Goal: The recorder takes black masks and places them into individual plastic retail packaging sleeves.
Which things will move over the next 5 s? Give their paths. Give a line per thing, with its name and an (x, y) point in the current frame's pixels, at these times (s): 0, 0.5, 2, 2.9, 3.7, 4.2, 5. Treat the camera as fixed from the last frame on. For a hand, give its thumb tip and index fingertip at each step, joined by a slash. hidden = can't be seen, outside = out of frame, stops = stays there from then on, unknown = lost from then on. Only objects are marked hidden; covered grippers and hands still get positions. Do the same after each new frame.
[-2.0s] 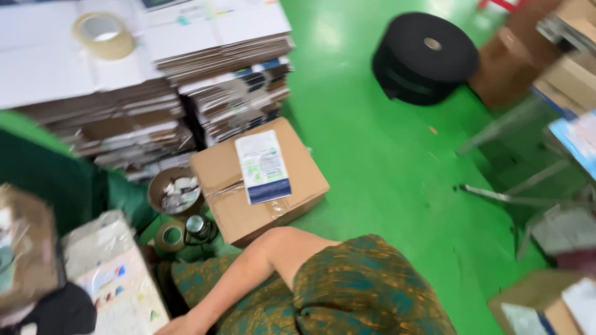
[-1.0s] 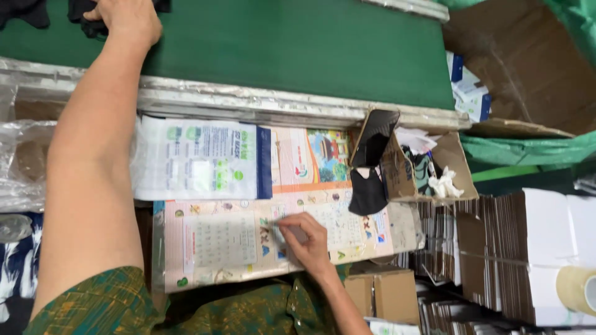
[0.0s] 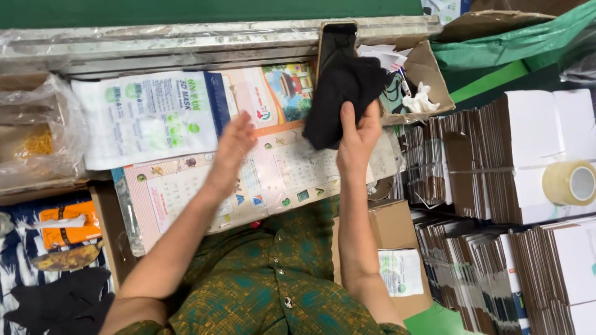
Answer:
stack of black masks: (343, 98) (277, 153) (279, 131) (281, 116) hidden hidden hidden
white and blue mask sleeve: (154, 116) (154, 116) (206, 117) (257, 156) (331, 152) (325, 153) (314, 158)
left hand: (250, 138)/(245, 113) (275, 166)/(267, 126) (261, 128)/(259, 126) (289, 156)/(291, 126) (316, 148)/(319, 142) (304, 152)/(305, 142) (304, 148)/(301, 142)
right hand: (339, 103)/(346, 94) (291, 160)/(319, 114) (286, 135)/(288, 122) (290, 153)/(300, 145) (326, 157)/(335, 152) (312, 163)/(325, 153) (312, 158)/(325, 152)

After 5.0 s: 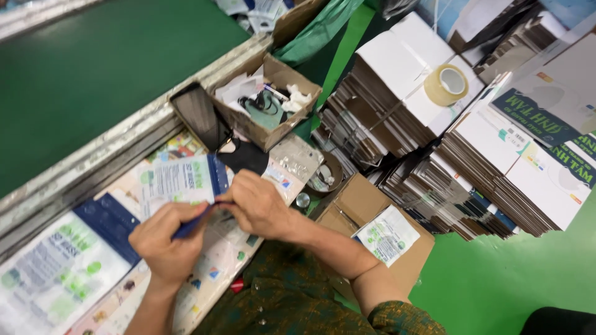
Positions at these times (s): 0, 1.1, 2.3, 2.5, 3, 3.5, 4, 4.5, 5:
stack of black masks: hidden hidden hidden outside outside outside outside (269, 211) (165, 208)
white and blue mask sleeve: (182, 182) (184, 202) (54, 272) stops
left hand: (206, 206)/(199, 204) (196, 213)/(203, 191) outside outside outside unknown
right hand: (221, 208)/(225, 198) (241, 153)/(233, 150) (194, 206)/(188, 205) (193, 208)/(189, 206) (196, 206)/(192, 204) (197, 203)/(193, 201) (172, 173)/(159, 133) (234, 184)/(226, 155) (203, 206)/(215, 163)

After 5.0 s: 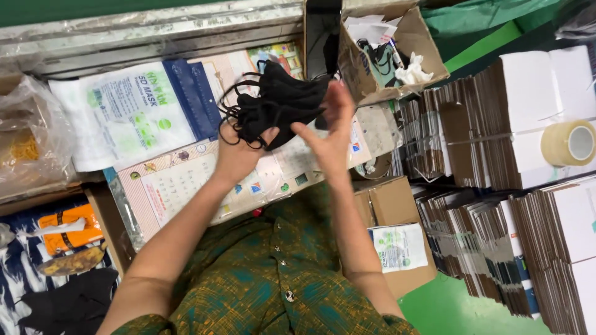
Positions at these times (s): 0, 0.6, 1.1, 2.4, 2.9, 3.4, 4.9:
stack of black masks: (277, 104) (283, 143) (282, 146) hidden hidden hidden hidden
white and blue mask sleeve: (132, 114) (132, 114) (132, 114) hidden hidden (234, 120) (255, 122)
left hand: (276, 131)/(271, 123) (279, 154)/(256, 100) (282, 153)/(275, 97) unknown
right hand: (297, 123)/(327, 87) (287, 147)/(293, 120) (275, 152)/(287, 103) unknown

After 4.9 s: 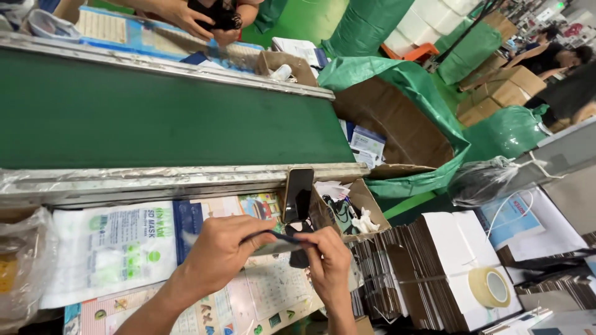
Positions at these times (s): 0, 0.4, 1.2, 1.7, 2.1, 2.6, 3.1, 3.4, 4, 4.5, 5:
stack of black masks: hidden hidden outside outside outside outside outside outside (40, 107) (252, 230) (303, 270)
white and blue mask sleeve: (276, 243) (285, 194) hidden hidden hidden hidden hidden hidden hidden hidden hidden
left hand: (276, 242)/(277, 226) (257, 222)/(232, 178) (214, 239)/(217, 234) (225, 243)/(227, 242) (237, 253)/(241, 248) (254, 240)/(260, 229) (180, 175)/(190, 169) (127, 153)/(138, 144) (37, 115)/(31, 102) (233, 211)/(234, 191) (180, 170)/(176, 194)
right hand: (303, 241)/(301, 236) (332, 202)/(330, 205) (267, 234)/(262, 238) (248, 232)/(250, 236) (235, 251)/(244, 250) (233, 248)/(236, 239) (235, 244)/(238, 251) (238, 242)/(240, 248) (242, 233)/(243, 238) (253, 195)/(254, 165) (297, 237)/(298, 221)

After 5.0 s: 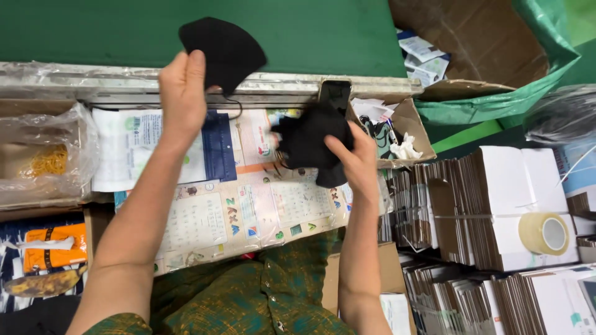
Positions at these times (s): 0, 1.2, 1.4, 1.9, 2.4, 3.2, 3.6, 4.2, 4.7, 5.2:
stack of black masks: (312, 140) (283, 176) (286, 184) (286, 173) (287, 200) (292, 154) (289, 162) (305, 160) (336, 170) hidden
white and blue mask sleeve: (154, 149) (154, 149) (154, 149) (154, 149) (154, 149) (196, 140) (208, 145) (251, 142) (287, 178) (281, 188)
left hand: (203, 53)/(203, 83) (281, 193)/(277, 161) (286, 204)/(270, 165) (286, 197)/(272, 146) (285, 203)/(298, 185) (243, 148)/(236, 145) (251, 151)/(246, 156) (262, 143)/(261, 117) (291, 174)/(293, 148) (293, 186)/(297, 171)
right hand: (326, 141)/(329, 126) (293, 191)/(329, 142) (276, 205)/(288, 170) (277, 194)/(291, 163) (286, 183)/(290, 153) (283, 171)/(297, 155) (277, 176)/(287, 159) (287, 160)/(297, 146) (304, 181)/(308, 180) (301, 195)/(297, 184)

